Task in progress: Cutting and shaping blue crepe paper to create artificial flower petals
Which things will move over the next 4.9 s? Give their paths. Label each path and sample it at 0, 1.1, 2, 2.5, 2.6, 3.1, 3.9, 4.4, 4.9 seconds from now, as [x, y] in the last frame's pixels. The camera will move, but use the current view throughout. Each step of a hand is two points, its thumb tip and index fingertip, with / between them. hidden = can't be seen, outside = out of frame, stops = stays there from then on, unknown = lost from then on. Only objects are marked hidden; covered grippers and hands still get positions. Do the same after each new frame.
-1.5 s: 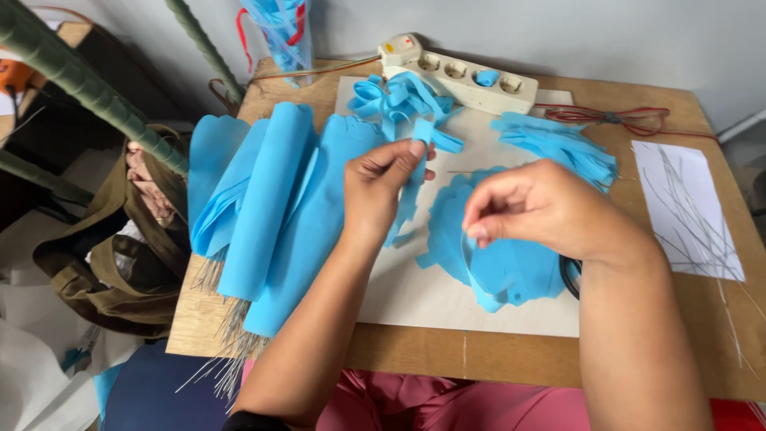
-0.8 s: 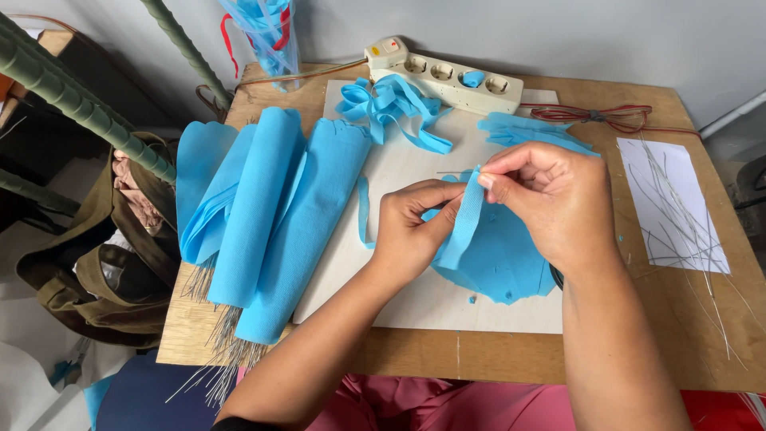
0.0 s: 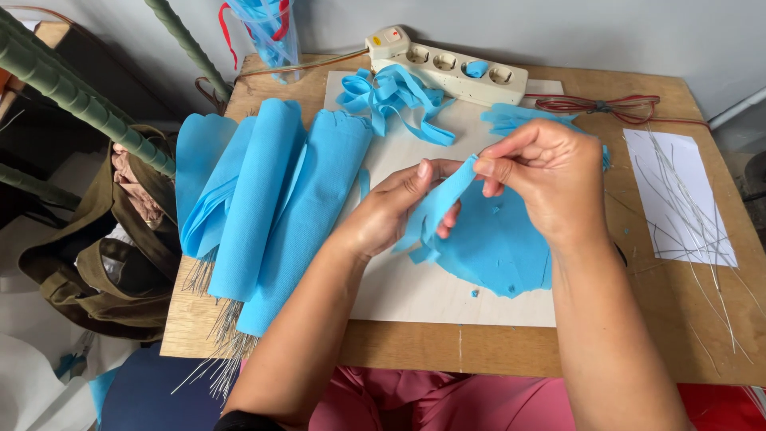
bunch of blue paper strips: [433, 213] [441, 204] [353, 168] [399, 211] [420, 213] [469, 198] [475, 220] [471, 224] [416, 202]
single blue paper strip: [364, 186] [364, 186] [373, 233] [387, 222] [402, 237] [493, 268] [479, 225] hidden hidden
left hand: [428, 165]/[474, 177] [459, 188]/[479, 206] [349, 120]/[371, 127] [422, 191]/[432, 201] [445, 201]/[453, 214] [476, 192]/[489, 202] [484, 195]/[504, 205] [489, 203]/[515, 195] [410, 141]/[429, 159]
right hand: [473, 162]/[492, 160] [467, 174]/[481, 169] [420, 213]/[412, 205] [452, 211]/[445, 203] [468, 202]/[464, 191] [497, 243]/[499, 238] [496, 192]/[511, 185] [497, 193]/[511, 187] [478, 206]/[473, 199]

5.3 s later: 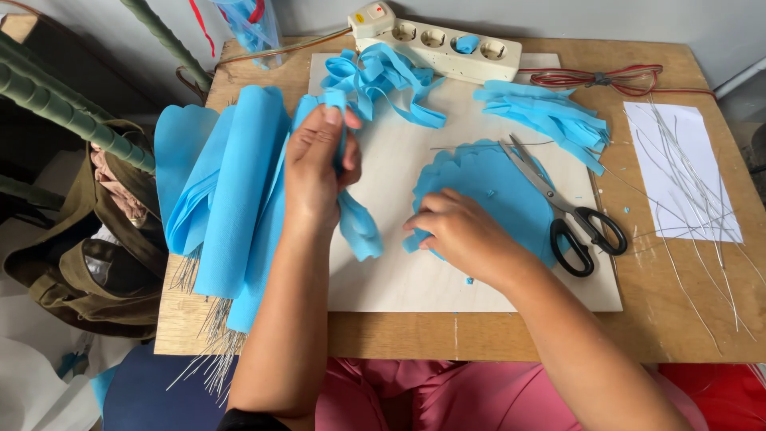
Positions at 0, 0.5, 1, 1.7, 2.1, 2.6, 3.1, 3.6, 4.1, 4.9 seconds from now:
bunch of blue paper strips: [347, 198] [384, 199] [376, 219] [359, 239] [440, 231] [491, 250] [483, 241] [482, 245] [481, 240] [490, 242]
single blue paper strip: [413, 243] [416, 257] [449, 280] [479, 224] [481, 377] hidden hidden hidden hidden hidden
left hand: [334, 109]/[359, 122] [379, 144]/[390, 165] [378, 175]/[370, 199] [356, 196]/[344, 197] [469, 194]/[464, 188] [515, 235]/[511, 238] [503, 210]/[500, 203] [506, 215]/[504, 206] [501, 212]/[501, 209] [497, 242]/[503, 233]
right hand: [425, 245]/[416, 231] [423, 267]/[428, 262] [470, 258]/[473, 260] [539, 240]/[537, 234] [524, 356]/[537, 339] [512, 245]/[539, 258] [513, 215]/[516, 217] [511, 208]/[515, 206] [513, 210]/[516, 211] [518, 243]/[514, 238]

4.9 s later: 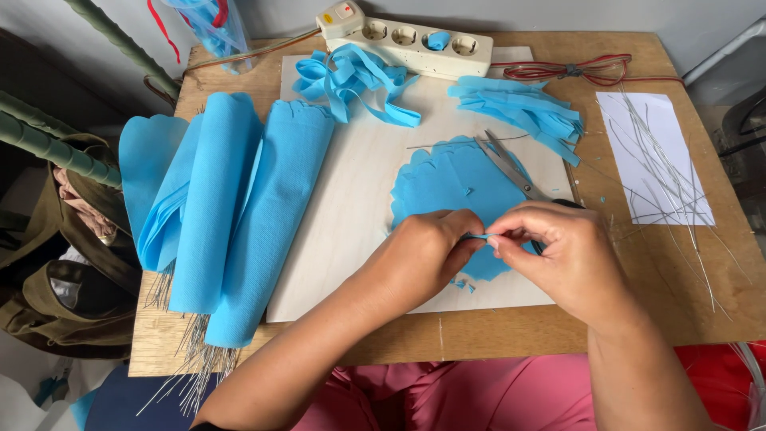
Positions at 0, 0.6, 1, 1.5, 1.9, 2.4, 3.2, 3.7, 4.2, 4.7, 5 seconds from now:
bunch of blue paper strips: [467, 243] [457, 249] [438, 264] [451, 254] [473, 245] [492, 246] [521, 270] [511, 272] [481, 254] [459, 242] [449, 242]
black-handled scissors: [529, 192] [529, 192] [529, 192] [529, 192] [529, 192] [529, 192] [529, 192] [529, 192] [529, 192] [541, 199] [570, 225]
left hand: [474, 242]/[479, 233] [472, 253]/[474, 251] [471, 256]/[482, 259] [476, 250]/[484, 247] [492, 242]/[496, 240] [509, 245]/[516, 238] [531, 232]/[536, 218] [521, 234]/[527, 232] [514, 210]/[515, 207] [483, 195]/[484, 194] [471, 190]/[472, 187]
right hand: [494, 242]/[490, 238] [491, 240]/[488, 251] [494, 248]/[486, 259] [502, 248]/[493, 226] [503, 240]/[504, 237] [529, 237]/[533, 236] [538, 235]/[544, 231] [521, 247]/[541, 238] [532, 187]/[519, 199] [559, 246]/[573, 197] [597, 269]/[572, 210]

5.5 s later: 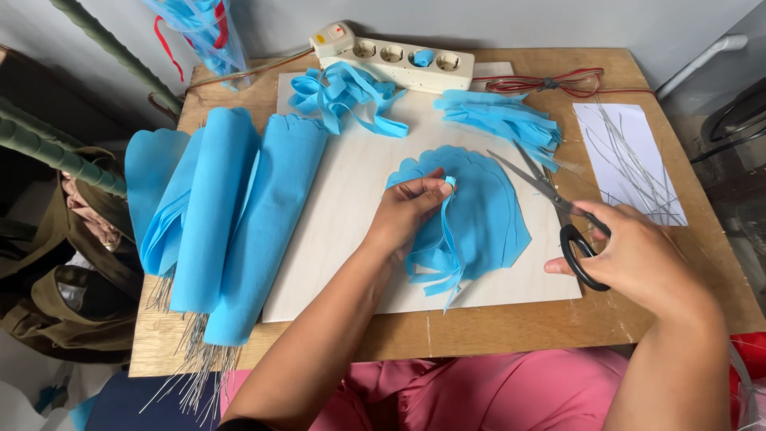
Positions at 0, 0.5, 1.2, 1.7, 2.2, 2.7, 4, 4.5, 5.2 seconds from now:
bunch of blue paper strips: [443, 242] [468, 246] [521, 222] [456, 229] [458, 233] [459, 233] [462, 235] [460, 236] [437, 233]
black-handled scissors: [560, 208] [589, 217] [718, 197] [491, 211] [489, 206] [490, 206] [490, 204] [491, 205] [494, 212]
left hand: [448, 188]/[451, 187] [504, 202]/[506, 204] [578, 174]/[580, 175] [472, 179]/[469, 175] [473, 179]/[474, 175] [475, 181]/[478, 177] [482, 183]/[479, 177] [484, 181]/[479, 177] [476, 188]/[479, 180]
right hand: [546, 275]/[574, 203] [597, 212]/[562, 224] [683, 282]/[670, 202] [470, 292]/[489, 214] [467, 284]/[489, 207] [479, 288]/[473, 215] [473, 279]/[479, 218] [482, 250]/[481, 224] [480, 280]/[487, 229]

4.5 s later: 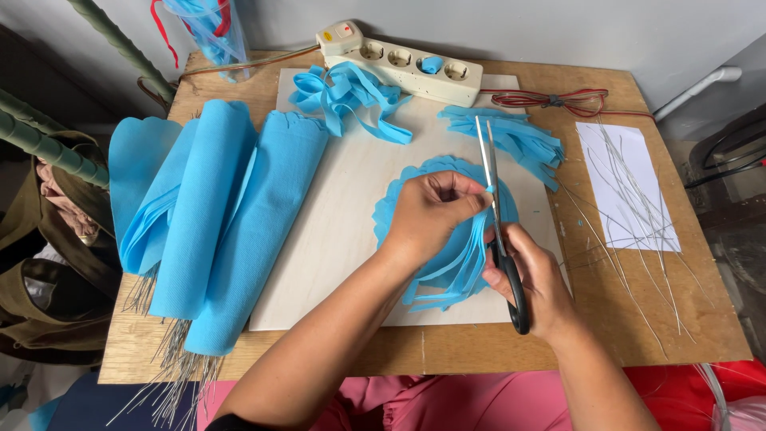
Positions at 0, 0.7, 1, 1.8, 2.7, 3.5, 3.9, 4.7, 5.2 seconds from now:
bunch of blue paper strips: [463, 254] [440, 250] [450, 254] [443, 257] [443, 262] [444, 259] [477, 271] [491, 270] [486, 257]
black-handled scissors: [498, 225] [501, 234] [499, 228] [501, 233] [508, 238] [535, 234] [599, 211] [608, 209] [608, 207]
left hand: [492, 199]/[487, 195] [484, 207]/[486, 198] [492, 209]/[494, 201] [485, 207]/[492, 197] [490, 217]/[496, 209] [499, 222]/[503, 219] [518, 247]/[540, 215] [528, 254]/[532, 236] [518, 226]/[526, 230]
right hand: [484, 269]/[484, 242] [481, 301]/[490, 248] [471, 291]/[482, 244] [489, 274]/[488, 252] [501, 289]/[499, 262] [527, 277]/[528, 262] [528, 259]/[558, 219] [549, 236]/[574, 208] [547, 230]/[572, 202]

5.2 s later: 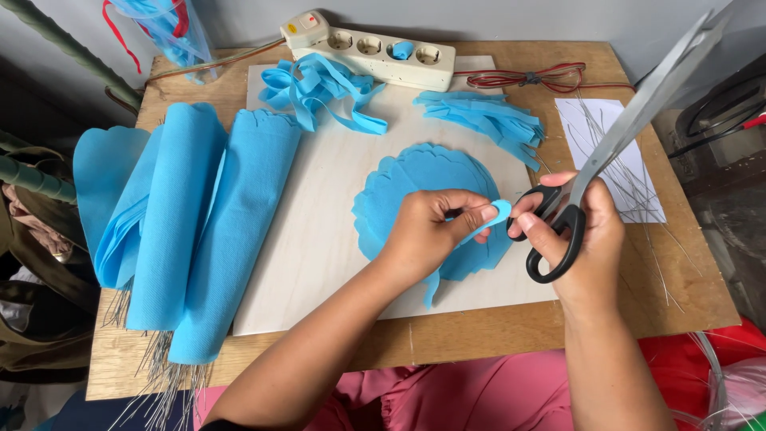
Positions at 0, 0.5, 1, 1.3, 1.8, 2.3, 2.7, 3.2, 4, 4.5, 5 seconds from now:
bunch of blue paper strips: [461, 245] [465, 252] [446, 223] [448, 226] [447, 228] [427, 234] [415, 249] [408, 257] [404, 267] [410, 237] [420, 226]
black-handled scissors: [579, 186] [576, 186] [473, 212] [477, 211] [477, 214] [501, 222] [494, 236] [507, 251] [514, 260] [575, 211] [582, 225]
left hand: [491, 211]/[499, 215] [502, 228]/[505, 218] [468, 170]/[466, 168] [476, 182]/[472, 184] [474, 187]/[471, 182] [454, 202]/[461, 197] [460, 213]/[458, 215] [457, 231]/[463, 231] [459, 240]/[439, 243] [456, 195]/[455, 180] [449, 181]/[450, 170]
right hand: [520, 213]/[544, 182] [514, 207]/[543, 181] [440, 272]/[459, 222] [449, 267]/[458, 225] [452, 253]/[458, 228] [483, 273]/[486, 237] [490, 297]/[484, 250] [502, 304]/[502, 270] [510, 315]/[527, 283] [567, 239]/[584, 229] [430, 219]/[443, 160]

